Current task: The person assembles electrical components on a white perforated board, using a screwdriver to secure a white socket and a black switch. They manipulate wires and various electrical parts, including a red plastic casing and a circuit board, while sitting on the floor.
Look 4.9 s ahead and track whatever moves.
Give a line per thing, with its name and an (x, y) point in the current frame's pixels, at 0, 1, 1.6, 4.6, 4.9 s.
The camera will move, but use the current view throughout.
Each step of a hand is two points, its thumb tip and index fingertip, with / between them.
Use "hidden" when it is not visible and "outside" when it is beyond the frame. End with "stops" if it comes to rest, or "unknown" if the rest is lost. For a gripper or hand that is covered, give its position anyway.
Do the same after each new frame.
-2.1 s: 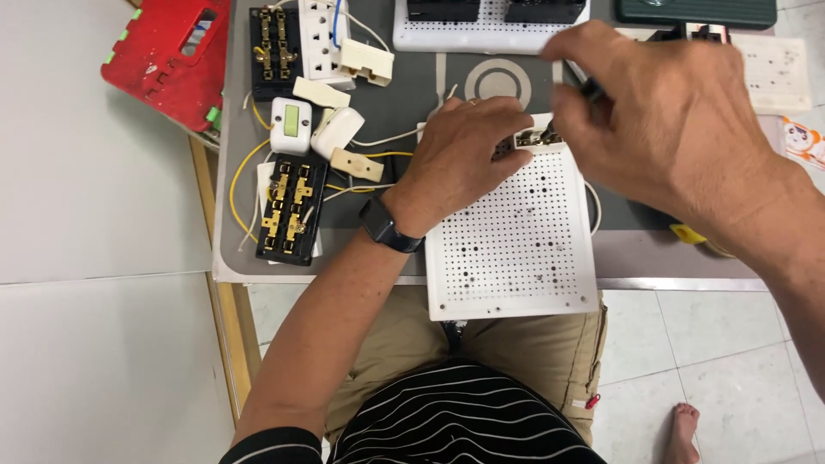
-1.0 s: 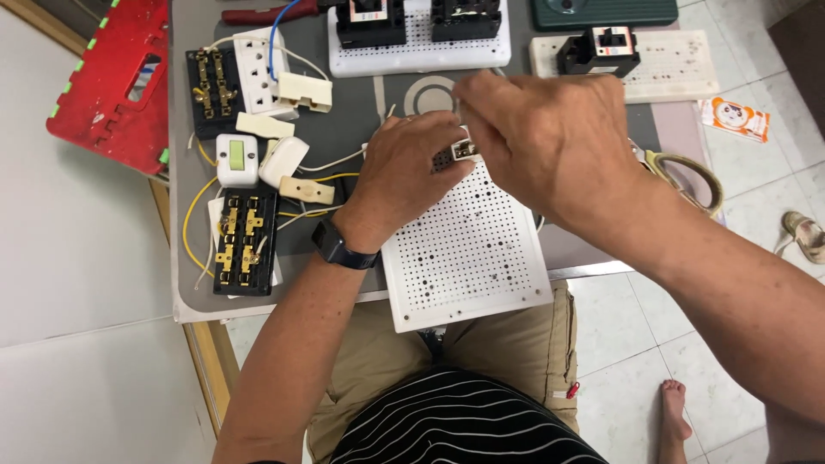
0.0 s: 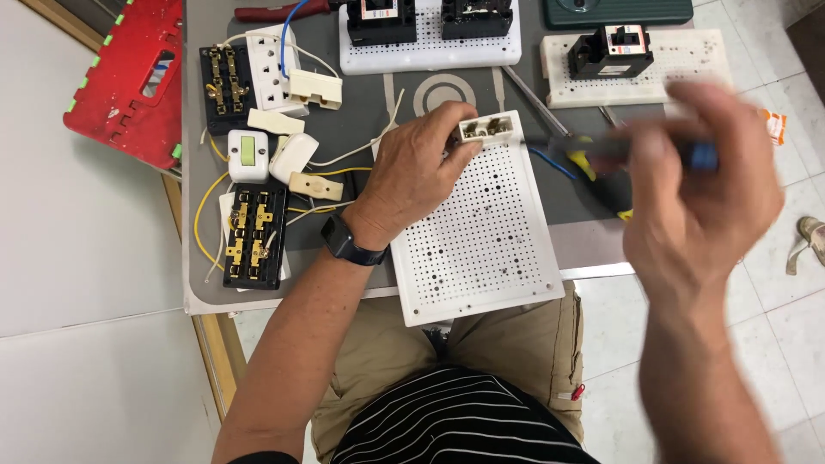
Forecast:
black and blue screwdriver: (619, 148) (540, 238) (538, 241) hidden hidden
white socket block with wires: (486, 128) hidden (364, 195) stops
narrow white perforated board: (641, 71) (641, 71) (641, 71) outside (557, 288)
black circuit breaker switch: (612, 53) (612, 53) (612, 53) outside (525, 185)
right hand: (653, 128)/(663, 98) (564, 236)/(558, 231) (565, 240)/(557, 233) (772, 259)/(817, 150) (523, 211)/(549, 139)

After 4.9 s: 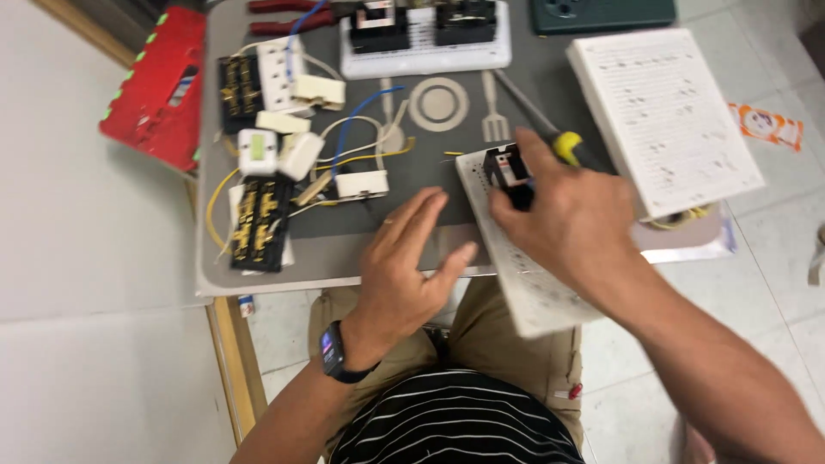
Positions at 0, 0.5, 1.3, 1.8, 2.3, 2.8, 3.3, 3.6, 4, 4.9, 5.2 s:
black and blue screwdriver: hidden (662, 192) (555, 182) (495, 177) (492, 176) (489, 176) (501, 147) hidden hidden hidden (466, 190)
narrow white perforated board: (526, 258) (496, 227) (490, 235) (484, 226) (488, 231) (489, 232) (485, 222) (486, 234) (483, 234) (476, 231) (475, 231)
black circuit breaker switch: (511, 174) (491, 176) (488, 177) (487, 172) (486, 174) (486, 176) (483, 174) (467, 203) (470, 194) (477, 173) (483, 169)
left hand: (471, 245)/(445, 197) (503, 228)/(491, 130) (495, 216)/(484, 134) (495, 217)/(479, 130) (495, 215)/(478, 129) (494, 214)/(477, 129) (516, 225)/(483, 127) (505, 222)/(483, 132) (496, 209)/(476, 138) (495, 215)/(475, 129) (492, 216)/(474, 126)
right hand: (504, 194)/(528, 128) (748, 96)/(738, 50) (516, 125)/(496, 84) (528, 98)/(507, 75) (514, 99)/(505, 115) (514, 99)/(487, 123) (525, 91)/(496, 123) (473, 134)/(483, 184) (449, 137)/(428, 156) (481, 141)/(452, 122) (533, 109)/(512, 64)

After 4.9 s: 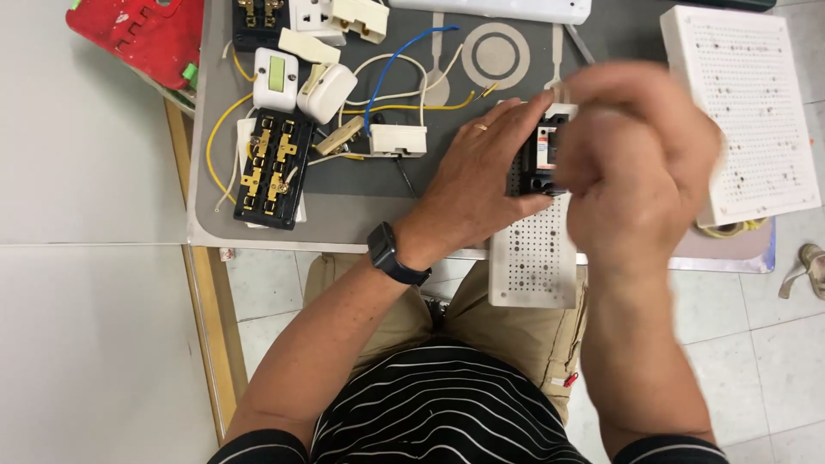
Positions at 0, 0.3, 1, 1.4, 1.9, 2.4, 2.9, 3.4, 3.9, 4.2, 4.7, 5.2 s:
black and blue screwdriver: hidden (572, 183) (638, 139) (609, 156) (588, 185) hidden hidden hidden hidden (648, 140) hidden hidden
black circuit breaker switch: (544, 155) (554, 150) (551, 155) (550, 153) (554, 152) (516, 180) (539, 178) (543, 153) (549, 151) (553, 150) (536, 155) (543, 161)
left hand: (545, 203)/(548, 100) (542, 205)/(549, 97) (546, 204)/(570, 110) (546, 201)/(562, 102) (548, 201)/(560, 100) (550, 198)/(553, 114) (549, 199)/(556, 99) (545, 199)/(555, 101) (549, 198)/(549, 112) (548, 199)/(555, 98) stops
right hand: (596, 121)/(564, 91) (707, 93)/(695, 25) (692, 74)/(673, 63) (681, 87)/(633, 85) (704, 96)/(633, 84) (592, 112)/(547, 143) (631, 84)/(600, 151) (644, 96)/(616, 148) (591, 88)/(590, 159) (729, 79)/(632, 116) (639, 110)/(575, 161) (671, 102)/(618, 158)

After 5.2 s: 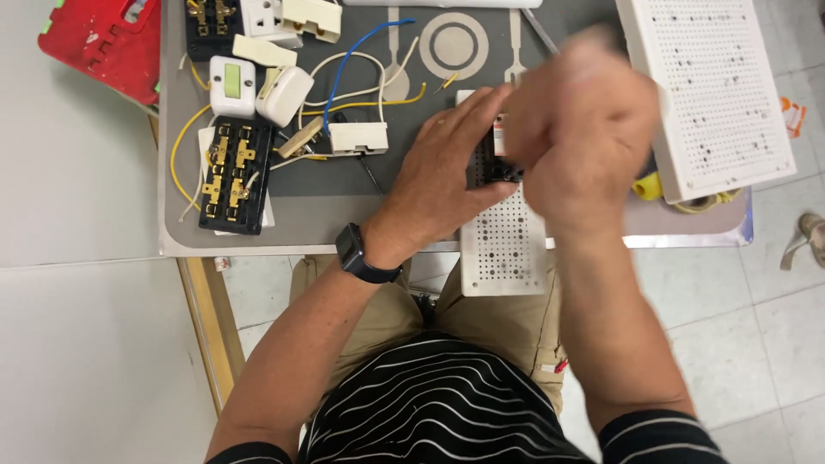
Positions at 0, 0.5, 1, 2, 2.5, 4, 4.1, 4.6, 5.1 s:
black and blue screwdriver: hidden hidden hidden (510, 173) (575, 108) (552, 146) (573, 137) (557, 143) (640, 77)
black circuit breaker switch: (501, 148) (489, 163) (486, 166) (511, 132) hidden (508, 141) (508, 139) (506, 140) (507, 134)
left hand: (512, 188)/(508, 88) (511, 187)/(509, 87) (510, 186)/(506, 90) (536, 170)/(524, 167) (550, 163)/(555, 150) (504, 189)/(501, 95) (504, 189)/(505, 92) (508, 187)/(501, 82) (513, 191)/(490, 72)
right hand: (578, 80)/(551, 141) (532, 123)/(541, 176) (542, 78)/(551, 153) (570, 58)/(541, 46) (514, 74)/(568, 46) (567, 144)/(517, 89) (542, 142)/(545, 98) (570, 142)/(517, 77) (654, 66)/outside

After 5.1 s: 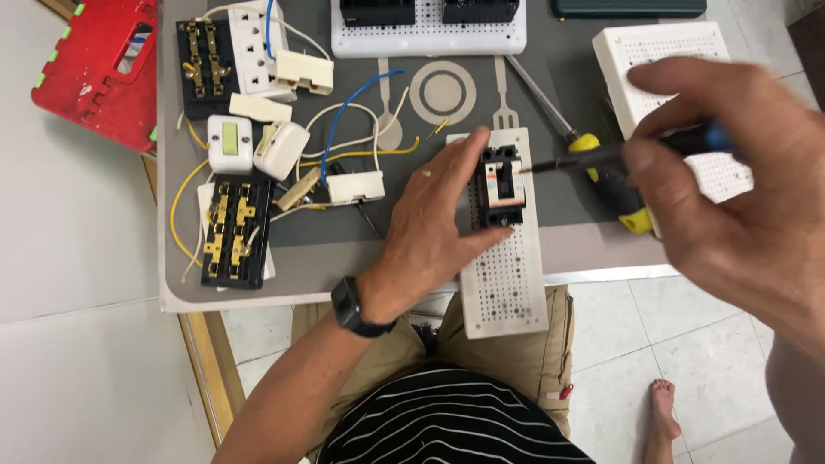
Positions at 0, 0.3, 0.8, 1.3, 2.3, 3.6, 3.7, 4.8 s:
black and blue screwdriver: (625, 152) (609, 131) (588, 145) (572, 136) (542, 118) (526, 144) (526, 132) (538, 136)
narrow white perforated board: (500, 245) (502, 237) (502, 236) (508, 255) (503, 261) (506, 271) stops
black circuit breaker switch: (501, 186) (510, 195) (511, 194) (506, 199) stops
left hand: (509, 238)/(482, 131) (514, 241)/(490, 146) (514, 236)/(493, 150) (513, 244)/(494, 148) (510, 250)/(488, 149) (512, 252)/(486, 146) stops
right hand: (637, 143)/(639, 79) (625, 122)/(629, 57) (588, 148)/(579, 101) (558, 124)/(520, 92) (518, 93)/(535, 84) (515, 113)/(512, 96) (537, 134)/(495, 77) (515, 121)/(519, 93)

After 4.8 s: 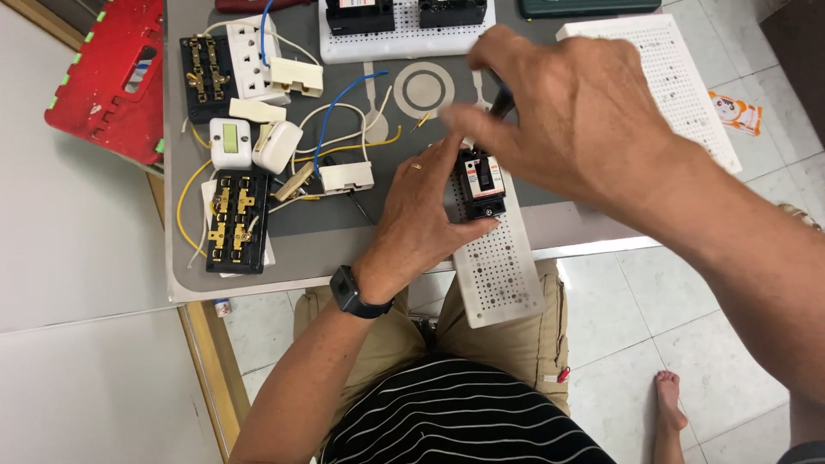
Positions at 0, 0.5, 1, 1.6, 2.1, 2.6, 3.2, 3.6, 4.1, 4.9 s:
black and blue screwdriver: (500, 106) (502, 109) (501, 114) (494, 116) hidden hidden (509, 106) (531, 96) (751, 90) (777, 264)
black circuit breaker switch: (482, 180) (482, 182) (480, 180) (480, 180) (482, 204) (483, 196) (484, 183) (476, 167) (460, 156) (566, 39)
left hand: (495, 227)/(458, 126) (495, 227)/(462, 127) (493, 227)/(461, 125) (493, 226)/(462, 126) (501, 217)/(481, 144) (496, 222)/(475, 138) (495, 228)/(464, 128) (492, 211)/(454, 122) (480, 195)/(442, 123) (574, 79)/(567, 8)
right hand: (478, 93)/(481, 70) (513, 102)/(470, 59) (505, 84)/(491, 43) (487, 77)/(483, 48) (500, 101)/(457, 39) (465, 93)/(473, 39) (489, 109)/(479, 41) (545, 74)/(533, 11) (804, 44)/(818, 74) outside/(824, 239)

